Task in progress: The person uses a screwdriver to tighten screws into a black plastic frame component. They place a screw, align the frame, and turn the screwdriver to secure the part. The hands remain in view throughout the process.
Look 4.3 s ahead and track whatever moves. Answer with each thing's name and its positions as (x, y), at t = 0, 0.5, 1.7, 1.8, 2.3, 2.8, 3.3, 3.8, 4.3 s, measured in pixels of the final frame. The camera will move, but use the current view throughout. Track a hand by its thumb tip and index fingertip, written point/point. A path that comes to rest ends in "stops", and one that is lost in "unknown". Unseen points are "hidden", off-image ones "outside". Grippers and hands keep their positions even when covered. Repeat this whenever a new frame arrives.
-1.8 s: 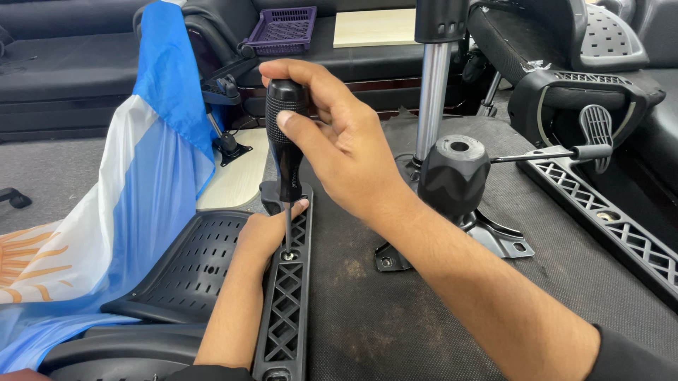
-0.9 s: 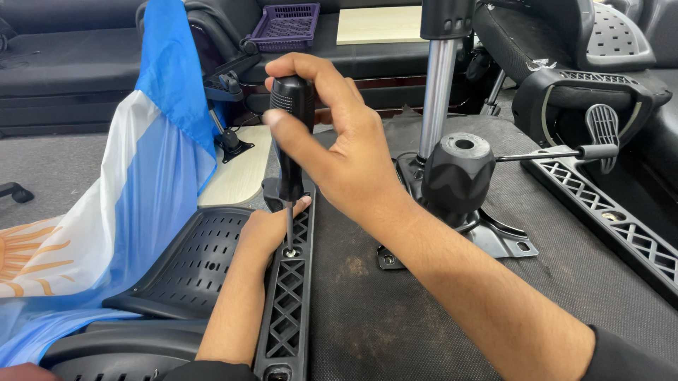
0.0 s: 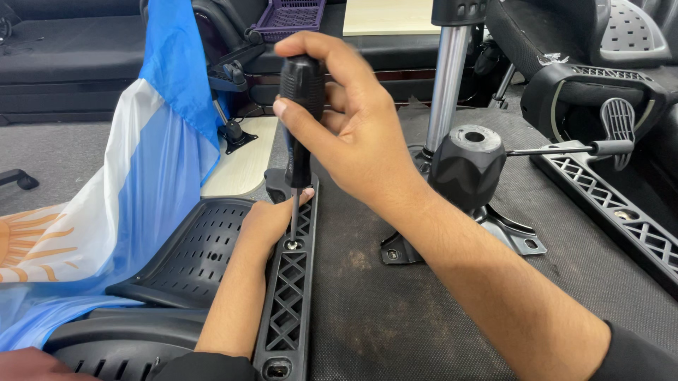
right hand: (280, 110)/(282, 50) (258, 125)/(261, 61) (264, 118)/(284, 61) (272, 112)/(282, 52) (269, 119)/(282, 54) (300, 99)/(301, 56) (261, 96)/(273, 57) (283, 97)/(285, 53) (258, 115)/(275, 74)

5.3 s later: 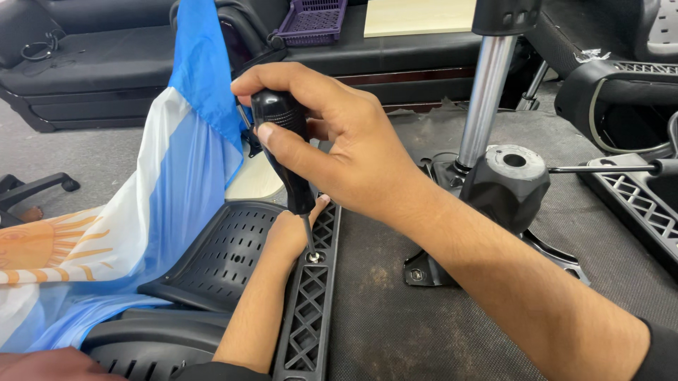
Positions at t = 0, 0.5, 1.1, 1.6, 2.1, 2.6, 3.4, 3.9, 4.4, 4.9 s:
black-handled screwdriver: (293, 175) (290, 178) (298, 168) (292, 171) (300, 164) (305, 157) (319, 157) (314, 159) (314, 157) (309, 157)
left hand: (330, 198)/(306, 223) (327, 198)/(310, 219) (326, 198)/(297, 229) (326, 199)/(305, 229) (326, 200)/(299, 228) (324, 199)/(297, 227) (306, 196)/(298, 227) stops
right hand: (260, 137)/(245, 91) (251, 136)/(237, 102) (264, 121)/(249, 74) (251, 145)/(256, 89) (280, 126)/(272, 80) (296, 112)/(280, 58) (316, 113)/(305, 69) (299, 110)/(299, 79) (298, 111)/(304, 69) (317, 96)/(292, 58)

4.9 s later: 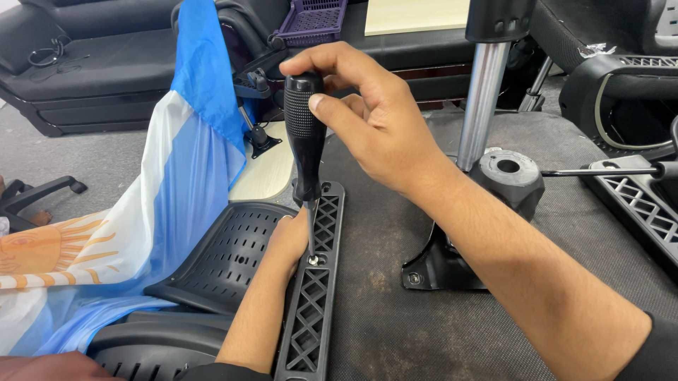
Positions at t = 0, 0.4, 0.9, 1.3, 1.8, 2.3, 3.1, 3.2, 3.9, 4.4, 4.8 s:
small silver screw: (314, 259) (314, 259) (314, 258) (315, 258) (314, 256) (318, 253) (312, 249) (310, 249) stops
right hand: (316, 101)/(290, 65) (287, 125)/(284, 82) (282, 144)/(275, 83) (301, 127)/(266, 69) (298, 129)/(290, 68) (286, 126)/(287, 77) (307, 105)/(294, 74) (298, 109)/(290, 79) (301, 111)/(279, 62) (288, 121)/(275, 72) (278, 135)/(270, 87)

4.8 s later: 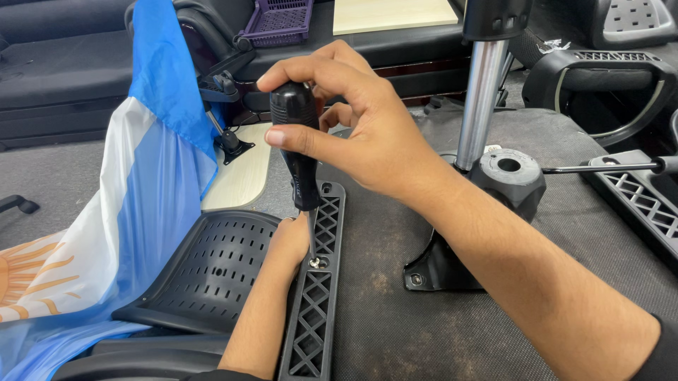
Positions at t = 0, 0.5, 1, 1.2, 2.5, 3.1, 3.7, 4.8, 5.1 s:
right hand: (280, 144)/(269, 93) (276, 142)/(296, 95) (286, 132)/(280, 70) (303, 127)/(274, 69) (288, 125)/(274, 76) (290, 128)/(282, 80) (285, 118)/(274, 80) (279, 119)/(276, 75) (284, 113)/(274, 74)

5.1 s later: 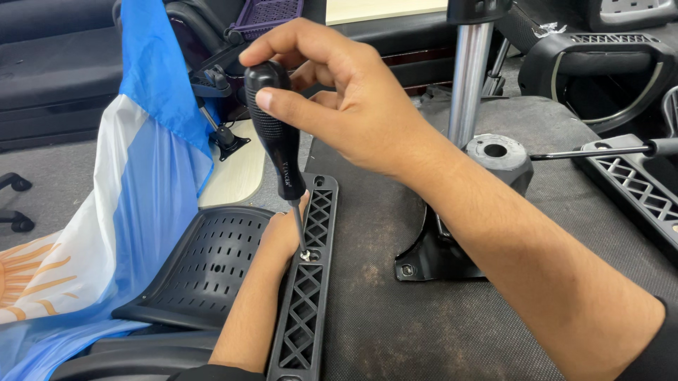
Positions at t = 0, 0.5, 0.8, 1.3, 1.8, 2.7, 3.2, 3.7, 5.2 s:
right hand: (263, 106)/(251, 65) (258, 133)/(250, 71) (273, 113)/(246, 61) (267, 123)/(250, 79) (275, 112)/(248, 65) (260, 131)/(258, 67) (271, 105)/(246, 66) (267, 117)/(256, 53) (259, 118)/(250, 41)

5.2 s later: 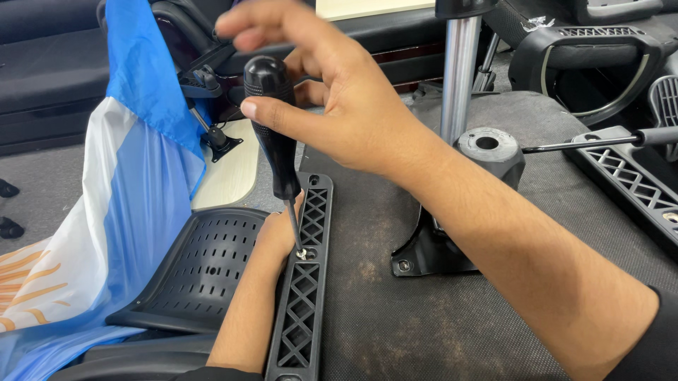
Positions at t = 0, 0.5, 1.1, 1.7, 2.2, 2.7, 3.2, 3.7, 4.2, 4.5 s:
left hand: (301, 190)/(287, 220) (303, 190)/(286, 220) (303, 192)/(286, 221) (303, 190)/(285, 220) (303, 190)/(286, 221) (306, 193)/(282, 207) (285, 240)/(300, 235) (292, 270)/(294, 255) (309, 266)/(301, 251) (302, 260)/(292, 253)
right hand: (252, 115)/(240, 37) (261, 110)/(229, 65) (268, 97)/(243, 62) (266, 96)/(240, 63) (246, 96)/(248, 45) (272, 87)/(243, 58) (250, 109)/(240, 45) (235, 136)/(232, 78) (258, 112)/(225, 69) (241, 129)/(232, 81)

